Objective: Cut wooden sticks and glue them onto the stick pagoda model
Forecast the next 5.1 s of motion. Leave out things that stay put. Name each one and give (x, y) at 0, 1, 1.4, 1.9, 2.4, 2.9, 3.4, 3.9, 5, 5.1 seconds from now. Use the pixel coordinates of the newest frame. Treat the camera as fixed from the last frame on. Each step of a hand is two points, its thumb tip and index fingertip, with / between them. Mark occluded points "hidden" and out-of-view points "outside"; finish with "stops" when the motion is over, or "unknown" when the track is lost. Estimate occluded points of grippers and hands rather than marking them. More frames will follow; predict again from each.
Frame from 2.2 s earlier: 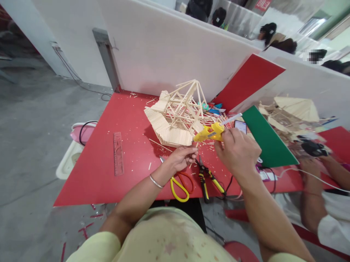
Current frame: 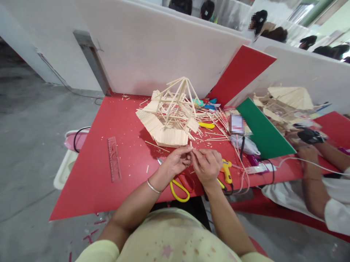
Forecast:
left hand: (192, 149)/(190, 151) (185, 143)/(186, 144) (185, 143)/(186, 145) (185, 143)/(186, 145) (184, 143)/(185, 145) (184, 145)/(185, 146) (184, 145)/(186, 144) (184, 145)/(185, 145) (188, 148)/(187, 148) (189, 149)/(187, 149)
right hand: (195, 156)/(193, 150) (191, 149)/(190, 143) (191, 149)/(190, 142) (192, 149)/(190, 141) stops

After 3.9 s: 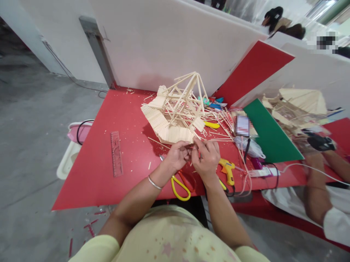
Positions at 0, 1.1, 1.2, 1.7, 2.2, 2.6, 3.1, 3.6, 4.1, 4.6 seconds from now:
left hand: (189, 144)/(190, 144) (193, 147)/(192, 147) (194, 148)/(192, 148) (194, 148)/(192, 147) (195, 147)/(194, 147) (196, 147)/(193, 148) (204, 154)/(200, 153) (185, 164)/(182, 167) (184, 164)/(182, 165) (192, 164)/(189, 165)
right hand: (196, 148)/(194, 138) (196, 148)/(194, 138) (196, 148)/(194, 138) (196, 148)/(194, 138) (197, 149)/(196, 138) (197, 149)/(196, 139) (212, 159)/(212, 150) (204, 161)/(202, 161) (201, 137)/(201, 136) (198, 136)/(200, 133)

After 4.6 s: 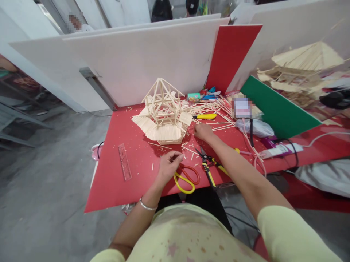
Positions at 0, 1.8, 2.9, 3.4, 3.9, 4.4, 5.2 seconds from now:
short wooden stick piece: hidden hidden (162, 160) (181, 157) (166, 157) (157, 157) (158, 163)
right hand: (192, 131)/(195, 128) (211, 168)/(210, 160) (194, 171)/(192, 165) (188, 167)/(186, 164) (182, 182)/(180, 166) (182, 180)/(184, 162) (173, 181)/(174, 167)

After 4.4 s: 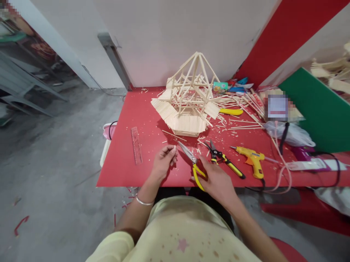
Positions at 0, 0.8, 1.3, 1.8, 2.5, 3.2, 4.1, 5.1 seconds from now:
scissors with red and yellow handles: (195, 166) (192, 169) (188, 170) (184, 171) (186, 171) (189, 169) (190, 169) (191, 166)
short wooden stick piece: (174, 148) (175, 153) (174, 155) (171, 156) (169, 155) (170, 154) (171, 154) (171, 148)
left hand: (177, 149)/(176, 148) (178, 155)/(179, 155) (179, 157)/(177, 159) (175, 158)/(175, 161) (171, 159)/(175, 160) (174, 157)/(175, 160) (174, 157)/(173, 159) (171, 149)/(168, 150)
right hand: (196, 176)/(200, 157) (188, 175)/(190, 161) (183, 175)/(186, 162) (180, 176)/(183, 162) (182, 178)/(182, 166) (185, 176)/(185, 164) (185, 176)/(186, 162) (186, 171)/(190, 158)

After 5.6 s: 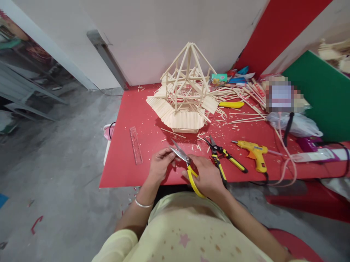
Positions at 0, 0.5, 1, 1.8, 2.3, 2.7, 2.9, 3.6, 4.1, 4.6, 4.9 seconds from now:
short wooden stick piece: (172, 151) (172, 152) (172, 154) (170, 155) (173, 156) (172, 156) (173, 157) (174, 153) (198, 141) (204, 123) (204, 123)
left hand: (176, 153)/(175, 152) (174, 155)/(177, 153) (175, 157)/(177, 158) (173, 157)/(173, 159) (177, 160)/(176, 162) (176, 159)/(176, 163) (175, 159)/(176, 164) (174, 153)/(177, 155) (199, 140)/(196, 147) (200, 123)/(201, 128) (204, 120)/(201, 126)
right hand: (185, 170)/(188, 157) (184, 173)/(186, 161) (182, 170)/(185, 165) (179, 172)/(183, 163) (182, 172)/(186, 167) (181, 173)/(184, 166) (180, 173)/(184, 168) (191, 168)/(192, 159) (203, 150)/(200, 145) (207, 131)/(206, 127) (207, 130)/(207, 127)

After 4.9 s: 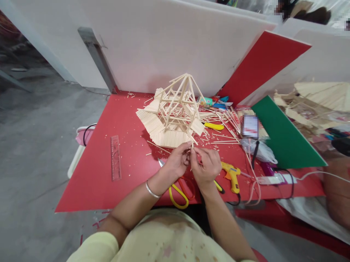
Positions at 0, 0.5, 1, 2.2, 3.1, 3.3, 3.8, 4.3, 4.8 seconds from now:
yellow hot glue gun: (231, 171) (231, 171) (231, 171) (231, 171) (248, 150) (230, 138) (215, 134) stops
short wooden stick piece: (192, 146) (192, 147) (192, 146) (194, 158) (193, 156) (193, 152) (192, 148) (194, 151) (193, 152)
left hand: (192, 143)/(188, 147) (193, 144)/(190, 147) (193, 144)/(190, 147) (196, 162)/(193, 164) (195, 162)/(191, 157) (195, 159)/(192, 155) (194, 153)/(191, 153) (196, 157)/(192, 156) (194, 158)/(192, 154)
right hand: (194, 152)/(194, 149) (194, 152)/(194, 148) (194, 152)/(195, 149) (212, 174)/(213, 166) (231, 166)/(251, 160) (227, 150)/(246, 142) (223, 145)/(230, 133) stops

